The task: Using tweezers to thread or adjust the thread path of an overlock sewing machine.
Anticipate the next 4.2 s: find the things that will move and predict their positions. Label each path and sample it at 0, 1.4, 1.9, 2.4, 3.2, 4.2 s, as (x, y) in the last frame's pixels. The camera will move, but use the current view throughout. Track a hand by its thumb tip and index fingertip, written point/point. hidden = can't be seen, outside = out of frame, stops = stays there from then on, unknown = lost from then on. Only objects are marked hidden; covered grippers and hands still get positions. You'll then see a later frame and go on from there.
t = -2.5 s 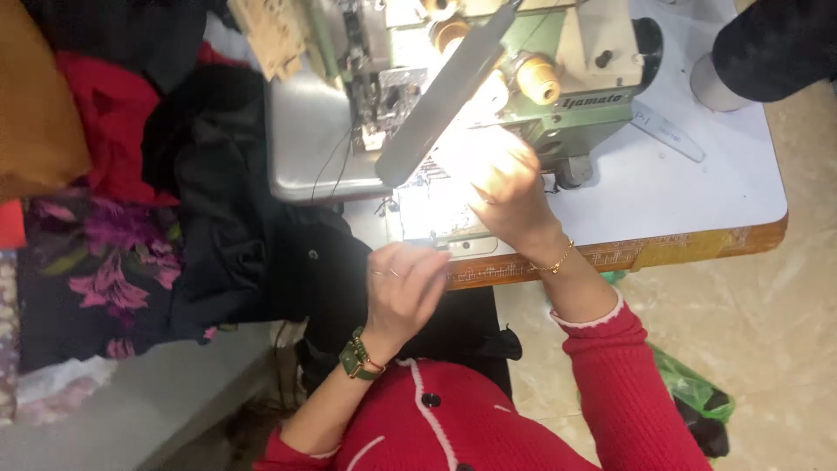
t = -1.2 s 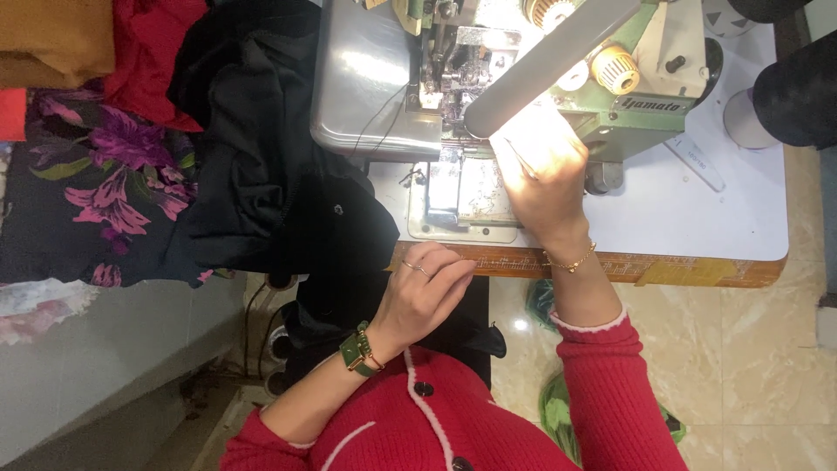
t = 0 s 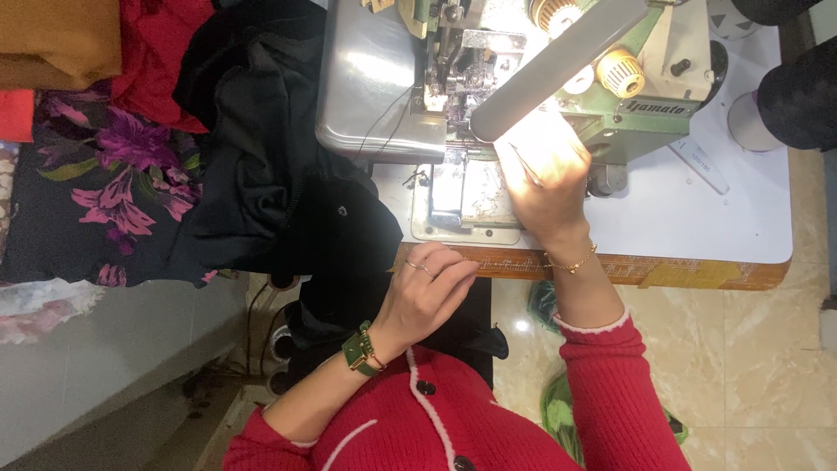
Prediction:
metal tweezers: (519, 161) (534, 154) (546, 171) (541, 167) (541, 170) hidden
left hand: (471, 275)/(475, 267) (466, 274)/(470, 265) (446, 244)/(448, 235) (439, 233)/(441, 223) (431, 188)/(427, 178) (430, 194)/(428, 183)
right hand: (501, 127)/(503, 134) (506, 127)/(516, 133) (518, 146)/(529, 157) (509, 140)/(518, 152) (523, 145)/(528, 156) (500, 131)/(498, 145)

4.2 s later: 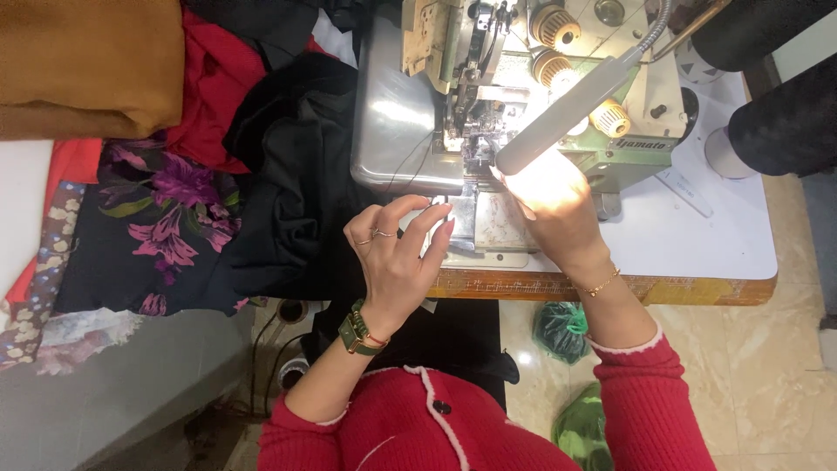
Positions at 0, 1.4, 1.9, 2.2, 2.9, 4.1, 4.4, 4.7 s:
metal tweezers: hidden (561, 197) (552, 191) (543, 196) (545, 223) (542, 195) stops
left hand: (450, 223)/(449, 213) (456, 200)/(457, 189) (459, 184)/(459, 170) (456, 184)/(457, 171) (477, 161)/(472, 169) (461, 163)/(462, 162) stops
right hand: (508, 168)/(507, 180) (533, 181)/(541, 192) (526, 177)/(536, 183) (523, 181)/(529, 188) (525, 209)/(534, 213) (522, 170)/(533, 182) (520, 168)/(530, 178) (519, 165)/(526, 175)

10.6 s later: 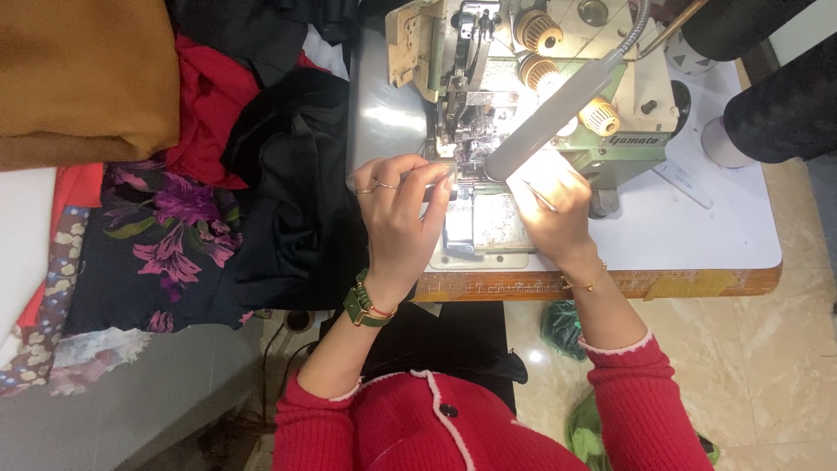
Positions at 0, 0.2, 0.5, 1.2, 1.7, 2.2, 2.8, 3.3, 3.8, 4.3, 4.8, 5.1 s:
metal tweezers: (535, 191) (535, 192) (530, 193) (528, 192) (530, 194) (552, 245) (765, 334) (723, 333) (694, 333) (672, 333) (612, 251) (551, 203)
left hand: (445, 179)/(447, 172) (444, 180)/(446, 173) (444, 180)/(446, 173) (444, 180)/(446, 172) (444, 179)/(446, 173) (476, 182)/(475, 168) (464, 179)/(464, 189) stops
right hand: (513, 169)/(518, 173) (514, 169)/(518, 172) (509, 170)/(511, 173) (510, 173)/(512, 175) (510, 171)/(513, 175) (514, 220)/(525, 225) (785, 316)/(782, 310) (750, 285)/(725, 305) (687, 296)/(670, 304) (699, 329)/(683, 325) (576, 238)/(603, 234) (531, 180)/(536, 189)

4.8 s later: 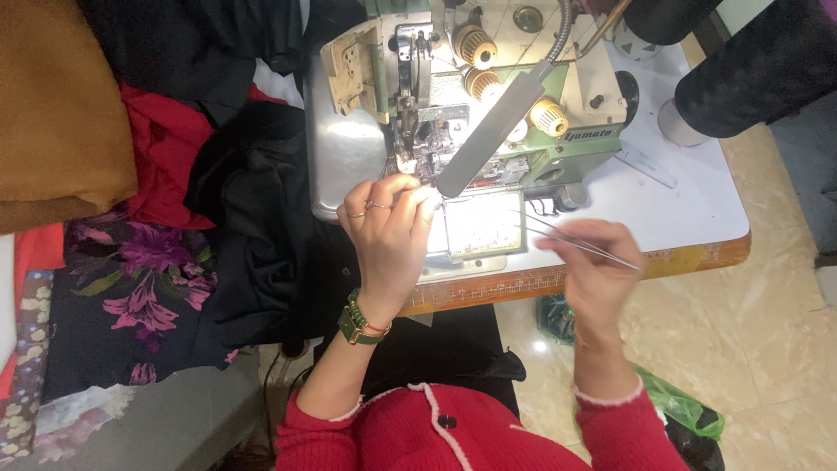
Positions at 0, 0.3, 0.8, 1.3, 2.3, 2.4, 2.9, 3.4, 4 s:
metal tweezers: (582, 245) (516, 206) (515, 198) (481, 191) (494, 193) (492, 193) (491, 201) (489, 201) (495, 207)
right hand: (546, 236)/(571, 229) (494, 186)/(499, 195) (497, 176)/(502, 187) (470, 179)/(478, 187) (475, 179)/(489, 191) (474, 178)/(484, 188) (462, 182)/(476, 185) (458, 185)/(470, 182) (464, 198)/(477, 197)

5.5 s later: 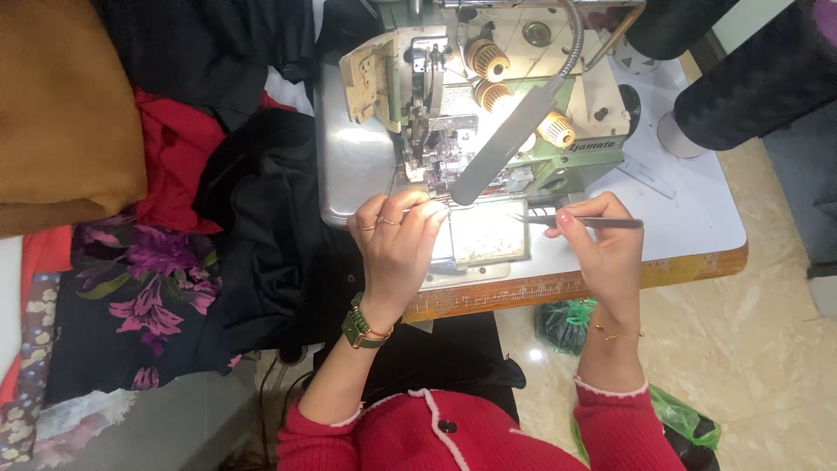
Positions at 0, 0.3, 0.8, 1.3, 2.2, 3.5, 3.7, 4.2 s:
metal tweezers: (585, 221) (588, 217) (599, 211) (520, 251) (508, 250) (497, 208) (496, 207) hidden
right hand: (559, 213)/(563, 219) (569, 213)/(569, 220) (581, 201)/(582, 205) (498, 242)/(499, 242) (486, 240)/(485, 238) (483, 193)/(489, 193) (492, 194)/(494, 202) (473, 187)/(483, 199)

